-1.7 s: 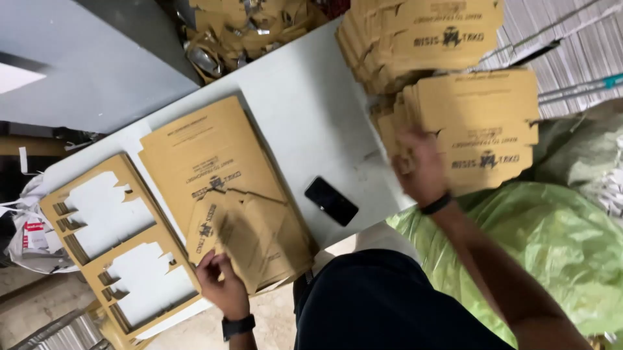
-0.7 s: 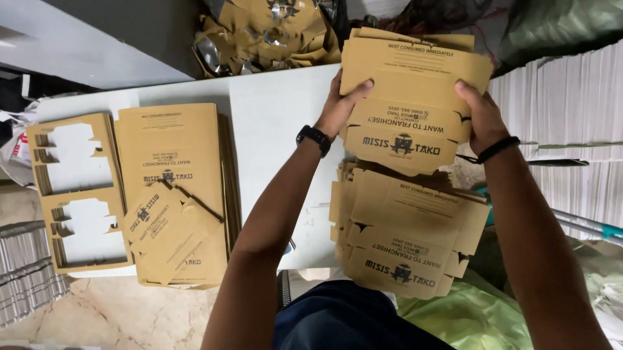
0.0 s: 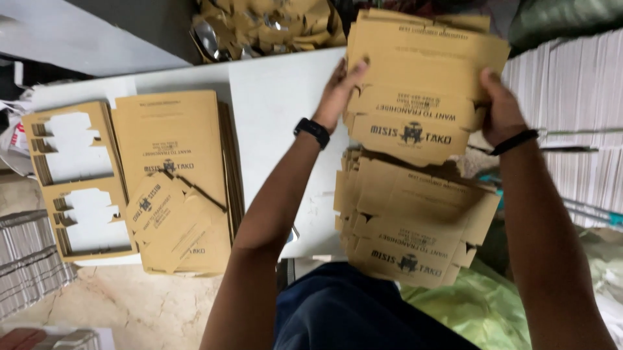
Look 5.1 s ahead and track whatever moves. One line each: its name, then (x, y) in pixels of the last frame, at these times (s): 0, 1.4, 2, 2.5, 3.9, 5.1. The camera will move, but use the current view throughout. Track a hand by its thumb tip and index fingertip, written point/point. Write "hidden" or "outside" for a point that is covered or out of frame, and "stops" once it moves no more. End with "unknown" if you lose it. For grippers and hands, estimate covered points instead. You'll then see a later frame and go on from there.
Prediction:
bundle of brown printed box blanks: (419, 222) (417, 228) (429, 246) (359, 269) (258, 157) (260, 160)
tall stack of brown printed box blanks: (421, 87) (397, 101) stops
left hand: (364, 65)/(365, 50) (405, 221)/(377, 179) (389, 263)/(391, 214) (289, 277)/(288, 220) (234, 157)/(220, 111) (233, 164)/(218, 111)
right hand: (486, 71)/(472, 65) (462, 206)/(468, 188) (479, 245)/(480, 220) (429, 283)/(455, 230) (278, 185)/(317, 164) (277, 190)/(327, 169)

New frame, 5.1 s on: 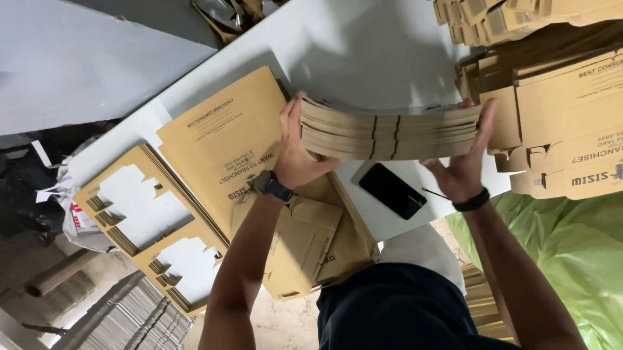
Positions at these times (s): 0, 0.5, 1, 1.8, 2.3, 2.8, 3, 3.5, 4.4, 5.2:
bundle of brown printed box blanks: (387, 134) (389, 145) (387, 150) (378, 103) (349, 31) stops
bundle of brown printed box blanks: (572, 131) (572, 131) (572, 131) (572, 131) (572, 131) (572, 131) (572, 131) (572, 131) (592, 112) (588, 126)
left hand: (343, 155)/(299, 94) (339, 161)/(292, 108) (340, 163)/(309, 117) (336, 135)/(299, 96) (304, 33)/(276, 35) (300, 19)/(286, 38) (308, 29)/(283, 42) (316, 35)/(266, 38) (574, 142)/(477, 112) (527, 119)/(472, 120)
right hand: (420, 163)/(497, 102) (419, 167)/(479, 115) (418, 179)/(468, 121) (427, 111)/(450, 66) outside outside outside outside outside outside

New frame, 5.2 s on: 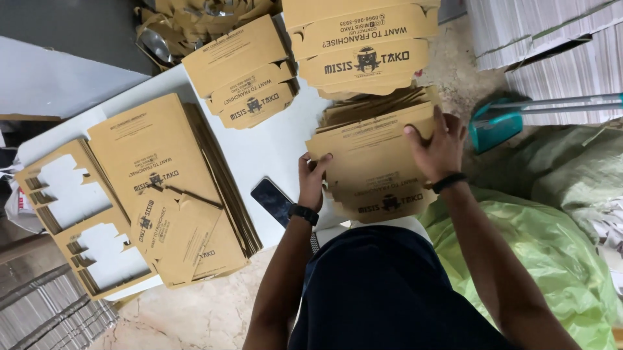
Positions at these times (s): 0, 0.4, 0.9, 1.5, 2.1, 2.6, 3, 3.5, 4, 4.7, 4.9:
bundle of brown printed box blanks: (375, 163) (371, 169) (378, 186) (270, 173) (264, 168) (265, 175) (263, 174) (266, 175) (267, 171) (269, 171) (262, 171)
left hand: (335, 153)/(317, 151) (333, 158)/(313, 158) (338, 182)/(318, 169) (233, 168)/(213, 142) (240, 164)/(220, 126) (245, 171)/(230, 132) (241, 170)/(232, 129) (242, 161)/(235, 138) (250, 164)/(242, 142) (248, 166)/(214, 125) (239, 165)/(221, 142)
right hand: (406, 130)/(436, 106) (390, 142)/(420, 112) (403, 167)/(420, 137) (305, 194)/(337, 177) (294, 192)/(323, 170) (305, 197)/(324, 193) (293, 201)/(307, 196) (301, 193)/(327, 193) (297, 191)/(309, 179) (302, 192)/(339, 188) (302, 189)/(323, 178)

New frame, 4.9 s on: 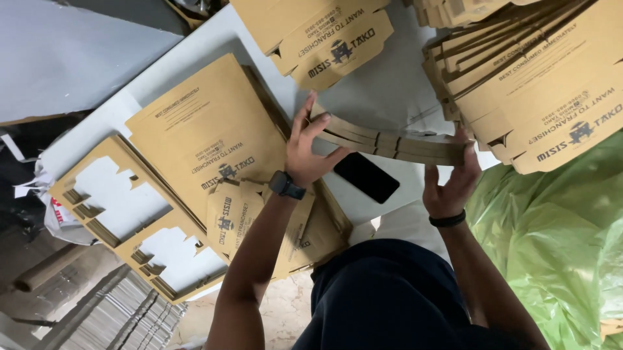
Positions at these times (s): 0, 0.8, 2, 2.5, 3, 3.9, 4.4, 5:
bundle of brown printed box blanks: (387, 144) (391, 139) (376, 157) (382, 153) (329, 45) outside (314, 13) (314, 13)
bundle of brown printed box blanks: (547, 89) (547, 89) (547, 89) (547, 89) (547, 89) (547, 89) (547, 89) (557, 81)
left hand: (350, 140)/(330, 113) (350, 152)/(343, 128) (339, 154)/(315, 123) (330, 153)/(309, 119) (272, 55)/(251, 43) (273, 6)/(251, 25) (316, 46)/(266, 32) (558, 71)/(463, 54)
right hand: (430, 159)/(475, 141) (421, 170)/(468, 153) (423, 158)/(480, 133) (426, 151)/(456, 129) outside outside (407, 86)/(402, 71) (610, 3)/outside

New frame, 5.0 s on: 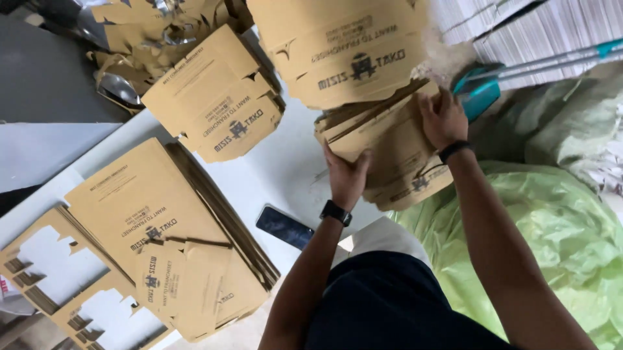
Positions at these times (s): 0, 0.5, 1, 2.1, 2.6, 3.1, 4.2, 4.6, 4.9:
bundle of brown printed box blanks: (391, 151) (383, 169) (369, 180) (306, 223) (300, 230) (306, 229) (182, 112) (202, 98) (197, 100)
left hand: (372, 148)/(321, 135) (359, 154)/(322, 152) (357, 203)/(314, 176) (278, 232)/(263, 184) (274, 229)/(250, 178) (268, 221)/(249, 178) (134, 124)/(147, 115) (162, 117)/(146, 104) (158, 117)/(151, 102)
right hand: (423, 95)/(439, 88) (398, 127)/(418, 110) (387, 170)/(391, 135) (332, 247)/(378, 221) (329, 249)/(373, 234) (339, 245)/(353, 222) (186, 52)/(227, 65) (200, 46)/(218, 47) (192, 48)/(211, 53)

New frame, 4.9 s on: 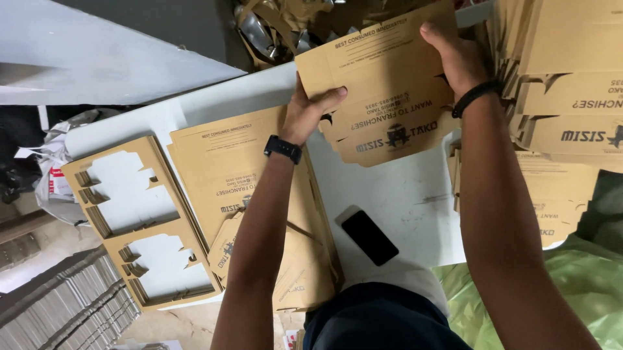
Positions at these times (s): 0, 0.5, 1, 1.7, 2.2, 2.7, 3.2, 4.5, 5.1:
bundle of brown printed box blanks: (382, 86) (382, 85) (393, 91) (394, 88) (390, 89) (384, 87) stops
bundle of brown printed box blanks: (550, 196) (550, 196) (550, 196) (550, 196) (550, 196) (550, 196) (532, 197) (615, 241) (616, 269)
left hand: (344, 94)/(322, 67) (343, 95)/(288, 73) (370, 140)/(319, 121) (397, 166)/(384, 138) (375, 165)/(345, 109) (410, 173)/(360, 154) (516, 190)/(443, 169) (534, 251)/(498, 198) (526, 271)/(506, 221)
right hand: (426, 29)/(422, 37) (424, 28)/(465, 13) (439, 214)/(443, 201) (586, 197)/(600, 185) (584, 199)/(592, 187) (576, 160)/(591, 153) (555, 136)/(559, 134) outside (595, 255)/outside

